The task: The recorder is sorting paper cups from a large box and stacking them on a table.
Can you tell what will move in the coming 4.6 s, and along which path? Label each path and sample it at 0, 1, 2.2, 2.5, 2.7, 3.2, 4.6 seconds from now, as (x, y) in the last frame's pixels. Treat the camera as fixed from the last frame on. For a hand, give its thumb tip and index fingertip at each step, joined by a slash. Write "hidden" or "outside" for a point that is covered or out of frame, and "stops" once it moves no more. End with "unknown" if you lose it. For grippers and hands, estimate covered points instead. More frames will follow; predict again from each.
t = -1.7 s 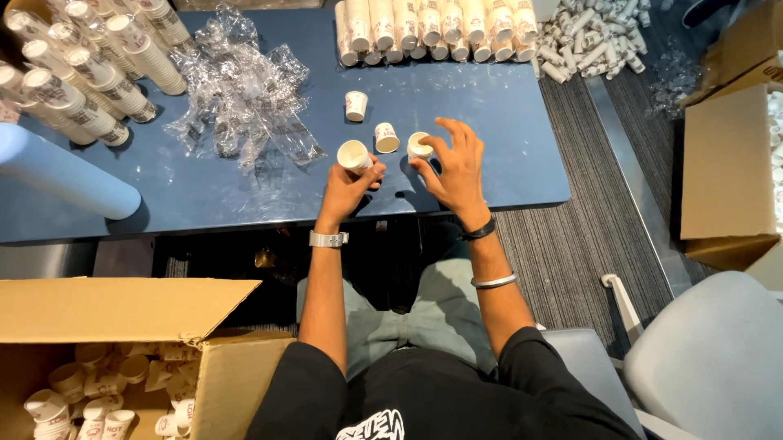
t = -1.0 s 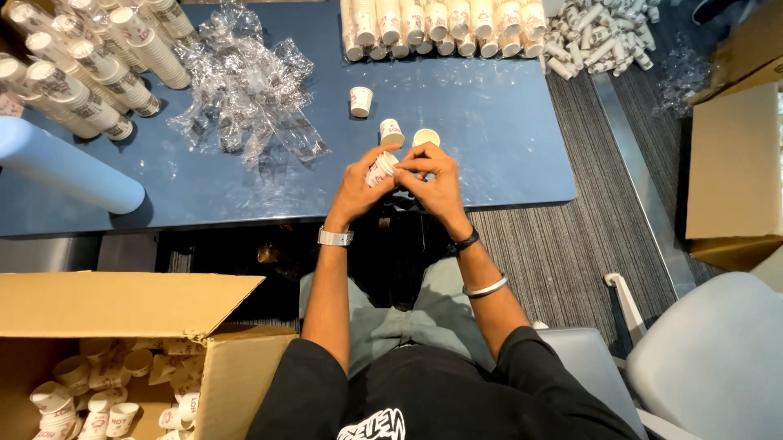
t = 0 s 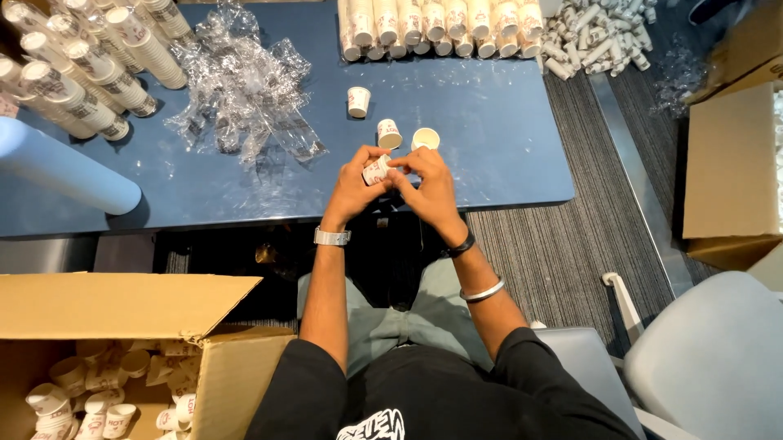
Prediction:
small bunch of nested paper cups: (377, 171) (377, 171) (423, 141) hidden hidden hidden hidden
white paper cup with red print: (389, 133) (389, 133) (389, 133) (389, 133) (383, 134) (413, 119) hidden
white paper cup with red print: (358, 101) (358, 101) (358, 101) (358, 101) (358, 101) (358, 101) (407, 139)
left hand: (396, 181)/(385, 155) (396, 183)/(392, 152) (371, 159)/(381, 144) (354, 158)/(371, 142) (334, 153)/(356, 141) (324, 149)/(353, 142) (411, 162)/(374, 106)
right hand: (393, 172)/(394, 163) (436, 154)/(431, 149) (444, 155)/(434, 149) (400, 152)/(395, 134) (392, 144)/(385, 131) (421, 107)/(419, 106) (426, 150)/(422, 141)

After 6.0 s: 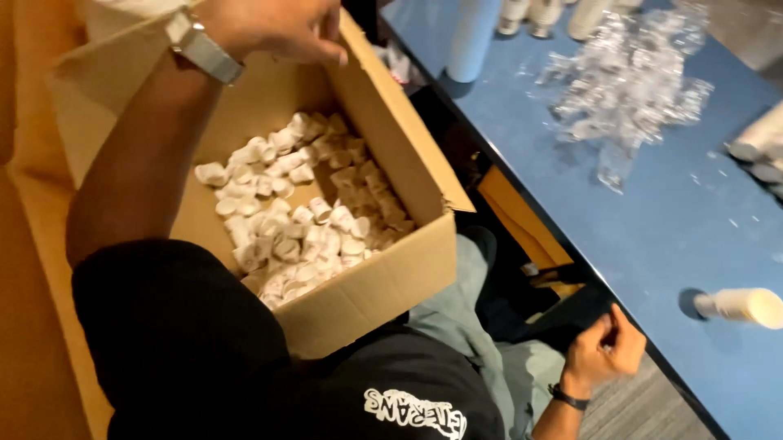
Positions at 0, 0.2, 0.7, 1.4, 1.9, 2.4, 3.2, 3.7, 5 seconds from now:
handful of white paper cups: hidden hidden hidden (346, 174) (314, 56) (454, 134) (653, 244) (652, 224) (647, 221)
white paper cup with red print: hidden hidden hidden hidden hidden hidden hidden (769, 319) outside
left hand: (325, 86)/(310, 66) (315, 177)/(307, 145) (367, 186)/(373, 175) (346, 172)/(358, 165) (286, 65)/(310, 60) unknown
right hand: (607, 315)/(612, 304) (579, 305)/(580, 295) (556, 293)/(555, 282) (558, 291)/(558, 280) (567, 310)/(570, 297) (575, 322)/(584, 309) (639, 266)/(683, 247) (752, 317)/outside outside

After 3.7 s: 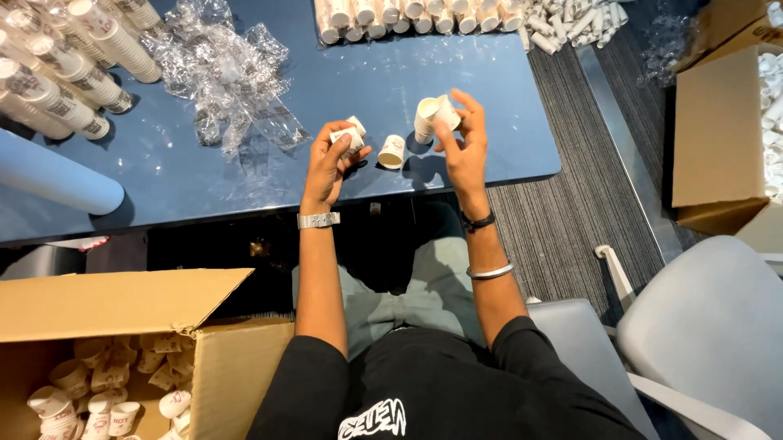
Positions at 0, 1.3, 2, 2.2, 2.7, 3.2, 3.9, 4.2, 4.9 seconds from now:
handful of white paper cups: (349, 136) (345, 137) (361, 153) (366, 154) (361, 138) stops
white paper cup with red print: (447, 114) (471, 94) hidden hidden hidden hidden hidden hidden hidden
white paper cup with red print: hidden hidden hidden hidden (461, 94) (429, 110) hidden hidden hidden
white paper cup with red print: hidden hidden hidden hidden hidden hidden (415, 126) (440, 89) (433, 104)
left hand: (348, 136)/(352, 129) (328, 133)/(345, 126) (353, 144)/(367, 139) (355, 149)/(375, 144) (355, 137)/(367, 137) (361, 143)/(364, 129) (354, 144)/(355, 128) stops
right hand: (440, 123)/(454, 95) (461, 106)/(471, 96) (375, 171)/(379, 138) (376, 171)/(367, 142) (451, 104)/(464, 92) (415, 127)/(431, 113) (406, 137)/(413, 112) (433, 105)/(442, 91) (407, 131)/(421, 107)

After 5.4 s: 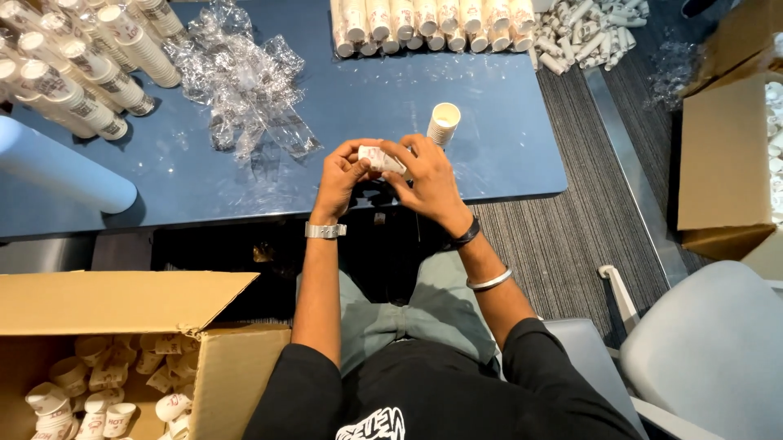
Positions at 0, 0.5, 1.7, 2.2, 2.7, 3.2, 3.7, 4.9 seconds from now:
handful of white paper cups: (372, 158) (359, 151) (449, 101) hidden hidden hidden hidden hidden
white paper cup with red print: (399, 166) (399, 166) (399, 166) (399, 166) (398, 171) (378, 164) (370, 160) (442, 103)
left hand: (369, 159)/(375, 143) (352, 150)/(359, 137) (340, 150)/(365, 140) (339, 144)/(364, 142) (357, 153)/(369, 139) (378, 170)/(378, 152) (369, 161)/(370, 145) (345, 148)/(364, 143)
right hand: (389, 174)/(383, 142) (441, 116)/(452, 102) (438, 114)/(456, 95) (419, 131)/(438, 120) (401, 169)/(399, 162) (413, 150)/(413, 145) (449, 97)/(451, 96) (458, 112)/(453, 106)

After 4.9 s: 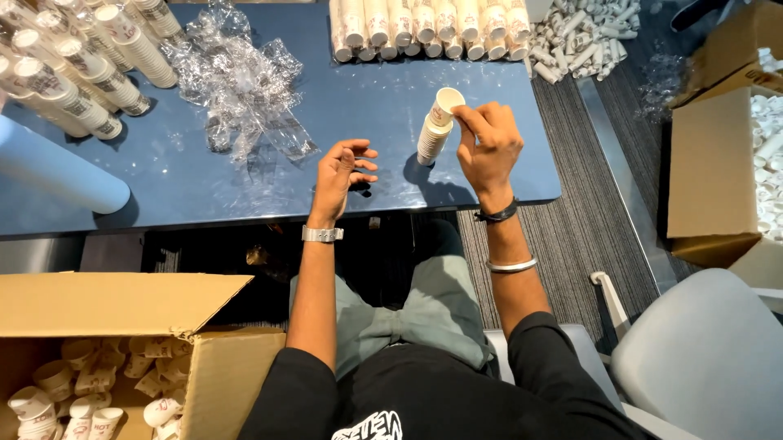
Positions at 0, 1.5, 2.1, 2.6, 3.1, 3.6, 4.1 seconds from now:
handful of white paper cups: hidden hidden (162, 371) outside (180, 211) (407, 196) (421, 184)
left hand: (348, 149)/(367, 144) (30, 400)/(31, 403) (180, 386)/(171, 380) outside (212, 257)/(183, 221) (412, 222)/(422, 166) (406, 208)/(422, 168)
right hand: (461, 115)/(457, 108) (347, 269)/(340, 261) (350, 268)/(343, 260) (354, 272)/(347, 264) (359, 258)/(352, 249) (430, 193)/(422, 176) (443, 179)/(441, 168)

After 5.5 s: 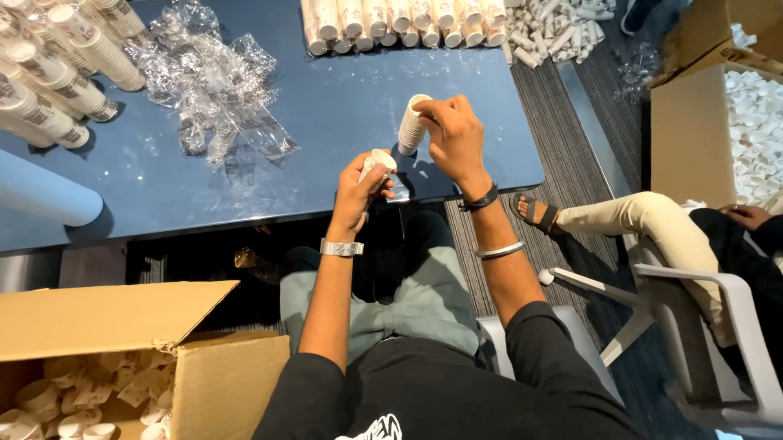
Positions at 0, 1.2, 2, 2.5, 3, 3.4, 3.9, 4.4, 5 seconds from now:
handful of white paper cups: (377, 167) (372, 171) (376, 174) (374, 175) (379, 164) (421, 89) hidden hidden hidden
white paper cup with red print: hidden hidden (407, 126) (414, 108) hidden hidden hidden hidden hidden
left hand: (381, 166)/(388, 155) (362, 160)/(385, 151) (368, 161)/(389, 151) (365, 162)/(387, 153) (359, 161)/(388, 153) (355, 154)/(384, 150) (370, 100)/(377, 95) unknown
right hand: (427, 116)/(419, 105) (428, 121)/(421, 113) (419, 133)/(419, 125) (422, 121)/(415, 115) (390, 170)/(389, 162) (430, 100)/(428, 94) (430, 108)/(425, 97) (332, 236)/(327, 231) (325, 260)/(321, 255)

